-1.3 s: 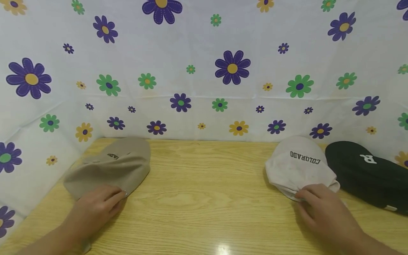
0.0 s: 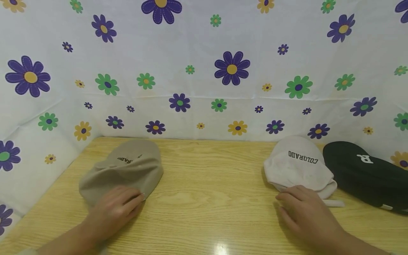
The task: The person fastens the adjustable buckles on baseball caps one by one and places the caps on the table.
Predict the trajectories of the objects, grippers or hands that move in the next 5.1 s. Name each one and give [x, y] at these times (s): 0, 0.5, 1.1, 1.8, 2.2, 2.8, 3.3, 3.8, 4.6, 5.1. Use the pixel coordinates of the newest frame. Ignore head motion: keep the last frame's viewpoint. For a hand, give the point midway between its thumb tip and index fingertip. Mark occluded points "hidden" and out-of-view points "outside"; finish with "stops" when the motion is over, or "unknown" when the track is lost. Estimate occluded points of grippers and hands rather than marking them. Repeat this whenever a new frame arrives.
khaki Colorado baseball cap: [122, 171] [132, 174] [149, 176] [178, 179] [204, 181] [211, 183] stops
left hand: [141, 195] [152, 197] [171, 199] [198, 204] [221, 210] [221, 213] [207, 220] unknown
right hand: [266, 199] [258, 200] [248, 201] [236, 207] [236, 206] [229, 211] [221, 215] [220, 213] [216, 220] [219, 215]

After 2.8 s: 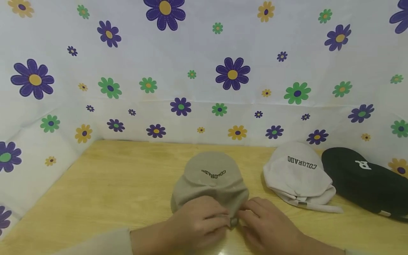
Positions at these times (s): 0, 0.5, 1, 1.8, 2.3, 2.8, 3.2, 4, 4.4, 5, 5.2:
left hand: [221, 216] [207, 223] unknown
right hand: [229, 215] [221, 218] [220, 217] [216, 224] [219, 218] [222, 216] [225, 212] [220, 209] stops

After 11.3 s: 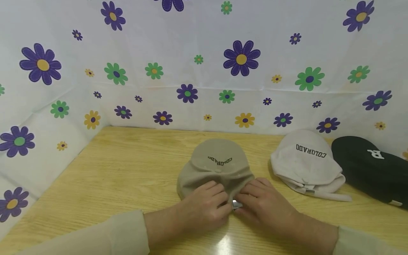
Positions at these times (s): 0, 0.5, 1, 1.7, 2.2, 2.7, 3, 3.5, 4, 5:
right hand: [225, 199] [225, 198] [226, 198] [227, 198] [226, 197] [226, 197] [225, 198] [231, 193] [231, 197] [231, 204]

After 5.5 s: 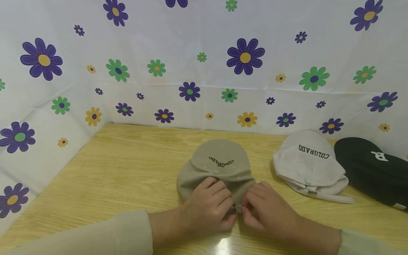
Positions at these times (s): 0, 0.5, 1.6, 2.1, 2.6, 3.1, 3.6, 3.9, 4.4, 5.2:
right hand: [236, 203] [227, 203] [229, 203] [233, 202] [234, 201] [227, 204] [229, 203] [231, 203] [237, 202] [229, 205]

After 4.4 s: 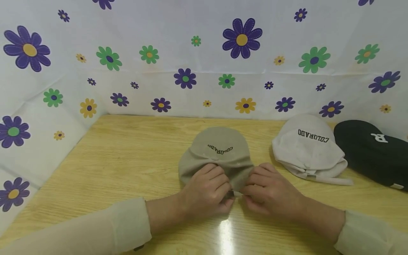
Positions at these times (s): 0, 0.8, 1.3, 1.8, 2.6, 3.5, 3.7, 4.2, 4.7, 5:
right hand: [235, 190] [227, 193] [228, 191] [232, 192] [240, 193] [227, 192] [228, 191] [229, 191] [236, 192] [242, 193]

